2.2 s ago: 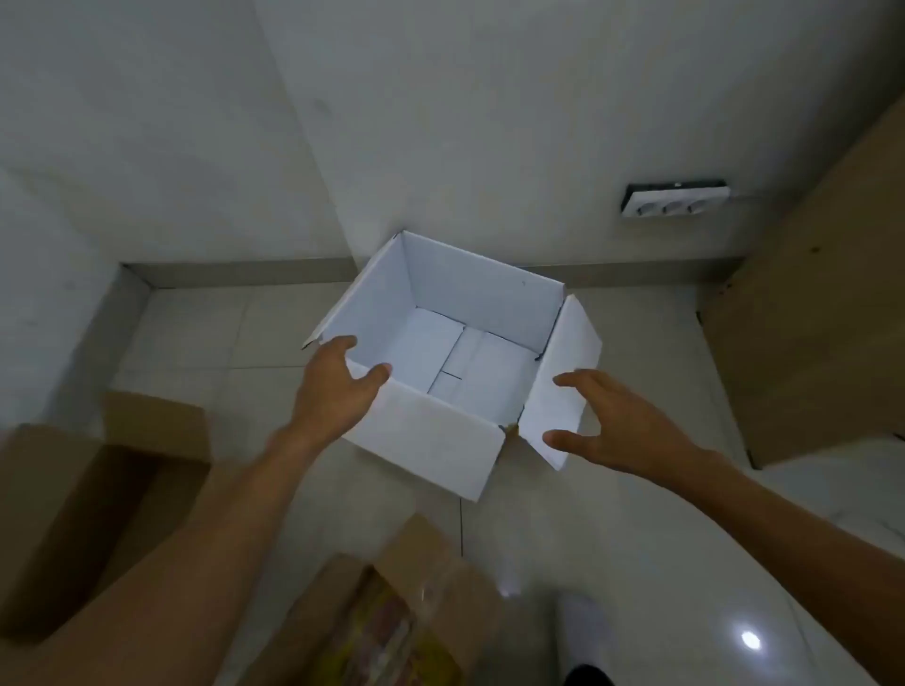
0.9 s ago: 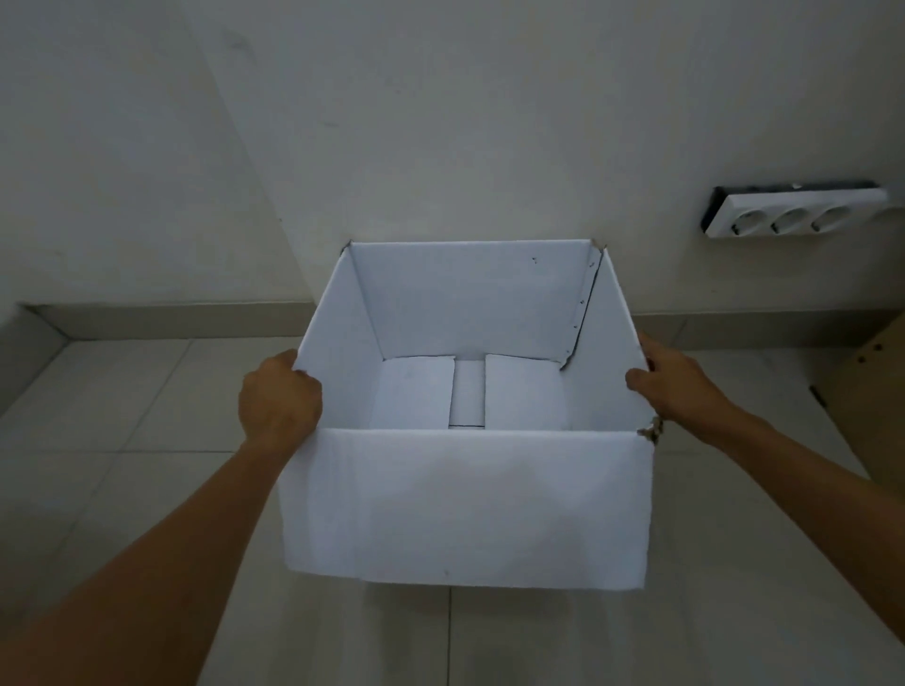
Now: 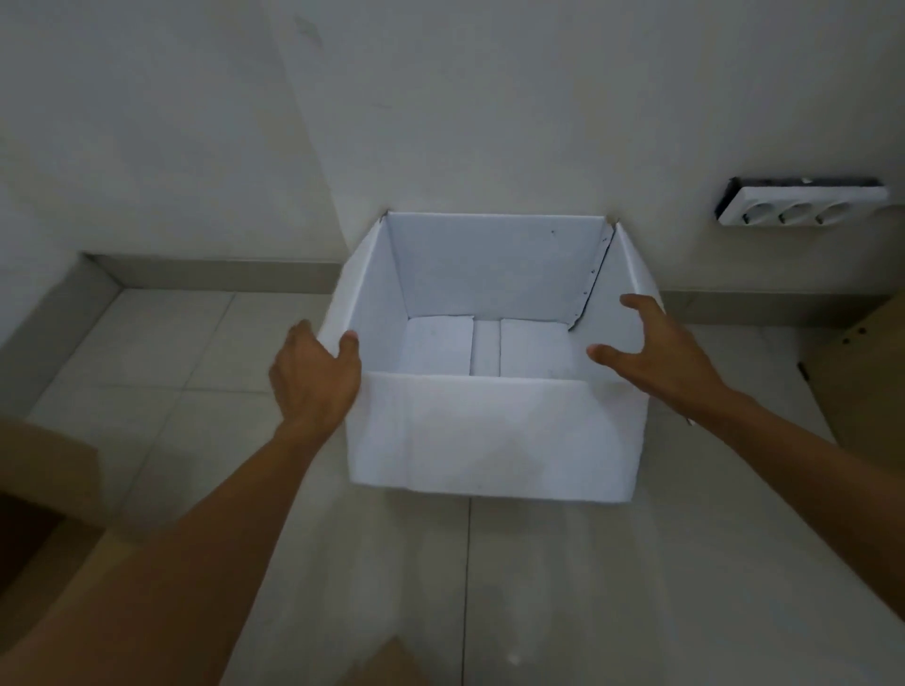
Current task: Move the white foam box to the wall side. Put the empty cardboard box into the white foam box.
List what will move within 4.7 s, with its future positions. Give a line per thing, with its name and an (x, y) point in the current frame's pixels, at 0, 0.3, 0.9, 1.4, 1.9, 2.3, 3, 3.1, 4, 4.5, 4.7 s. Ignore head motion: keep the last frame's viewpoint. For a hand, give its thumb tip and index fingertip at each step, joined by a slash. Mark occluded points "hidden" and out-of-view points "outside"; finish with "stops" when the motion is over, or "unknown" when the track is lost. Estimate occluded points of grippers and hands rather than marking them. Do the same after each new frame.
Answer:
plain brown cardboard box: (50, 530) (50, 530) (50, 530) (50, 530) (94, 584) (75, 586) (22, 632) (17, 636) outside stops
small cardboard box with yellow printed contents: (389, 668) (389, 668) (389, 668) (389, 668) (389, 668) (389, 668) (389, 668) (389, 668) (389, 668) (389, 668) outside
left hand: (347, 331)/(302, 326) (191, 454)/(141, 430) outside outside outside outside outside outside outside outside outside
right hand: (586, 348)/(621, 297) (443, 488)/(481, 394) outside outside/(36, 536) (56, 506)/(73, 428) (62, 524)/(87, 503) outside outside outside outside outside

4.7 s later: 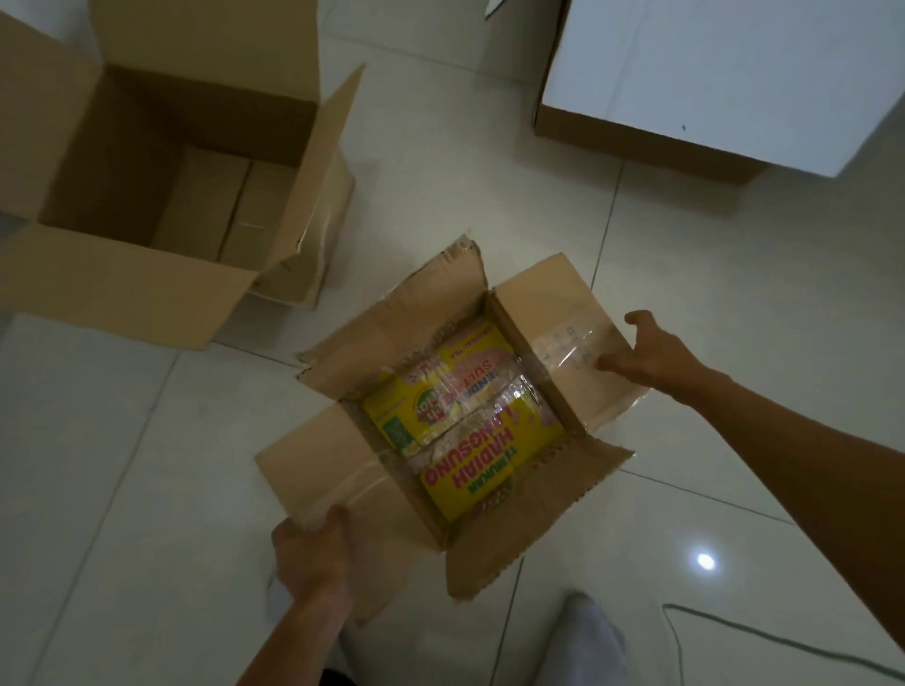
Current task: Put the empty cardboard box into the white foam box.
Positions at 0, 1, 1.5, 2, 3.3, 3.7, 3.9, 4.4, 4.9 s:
plain brown cardboard box: (184, 184) (184, 184) (184, 184) (184, 184) (114, 126) outside outside outside outside
small cardboard box with yellow printed contents: (455, 417) (496, 381) (505, 384) stops
left hand: (338, 503)/(312, 524) (378, 333)/(382, 327) (271, 268)/(247, 254) (4, 186)/outside outside outside outside unknown
right hand: (590, 362)/(626, 319) (667, 449)/(663, 448) (564, 319)/(589, 306) (254, 184)/(318, 197) (240, 70)/(278, 84) outside outside unknown

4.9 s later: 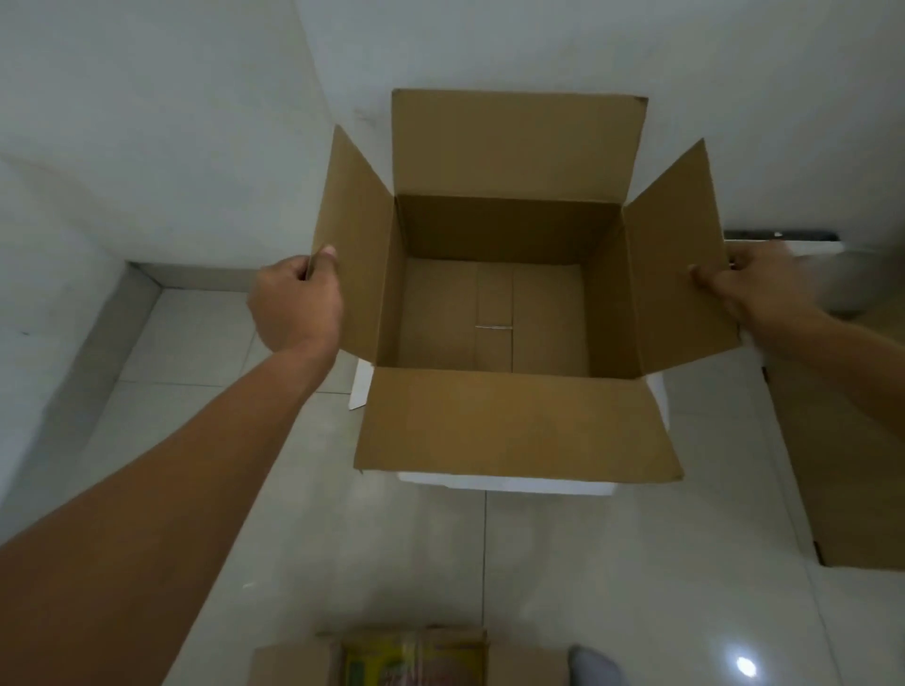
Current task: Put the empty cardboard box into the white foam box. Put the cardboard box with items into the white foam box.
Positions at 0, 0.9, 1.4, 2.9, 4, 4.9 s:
plain brown cardboard box: (506, 290) (504, 341) (512, 339) hidden (512, 325) (512, 325)
small cardboard box with yellow printed contents: (413, 661) (413, 661) (413, 661) (413, 661) (440, 679) (531, 304)
left hand: (325, 246)/(317, 299) (383, 319)/(386, 347) (422, 356)/(407, 338) outside outside (399, 275)/(391, 295)
right hand: (686, 257)/(688, 250) (619, 321)/(617, 323) (624, 343)/(627, 316) outside outside (692, 311)/(689, 311)

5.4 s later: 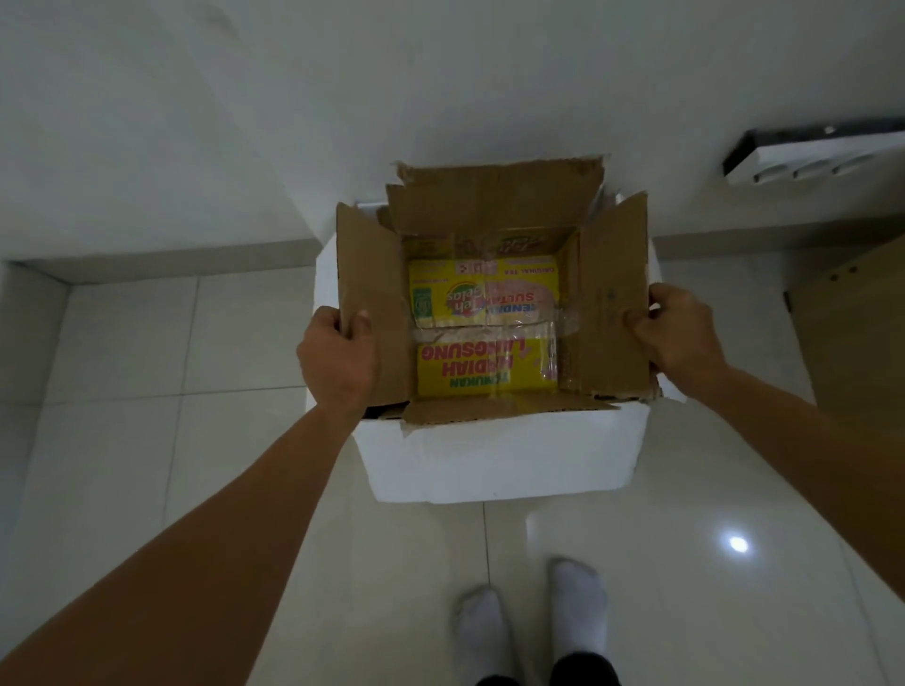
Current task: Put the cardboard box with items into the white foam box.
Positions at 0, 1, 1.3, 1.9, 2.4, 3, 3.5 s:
white open box: (495, 446) (495, 446) (495, 446) (495, 446) (497, 427) (637, 508) (791, 519)
plain brown cardboard box: (488, 296) (488, 296) (488, 296) (488, 296) (491, 296) (635, 364) (783, 381)
small cardboard box with yellow printed contents: (488, 311) (481, 334) (482, 329) (481, 333) (478, 330) (568, 374) (668, 380)
left hand: (358, 310)/(351, 334) (464, 396)/(395, 368) (485, 362)/(452, 341) (433, 352)/(403, 318) (376, 368)/(359, 366) (503, 441)/(490, 437) (639, 445)/(621, 441)
right hand: (630, 307)/(632, 315) (583, 383)/(594, 367) (516, 313)/(514, 296) (515, 349)/(513, 338) (636, 369)/(658, 347) (801, 442)/(795, 445) outside

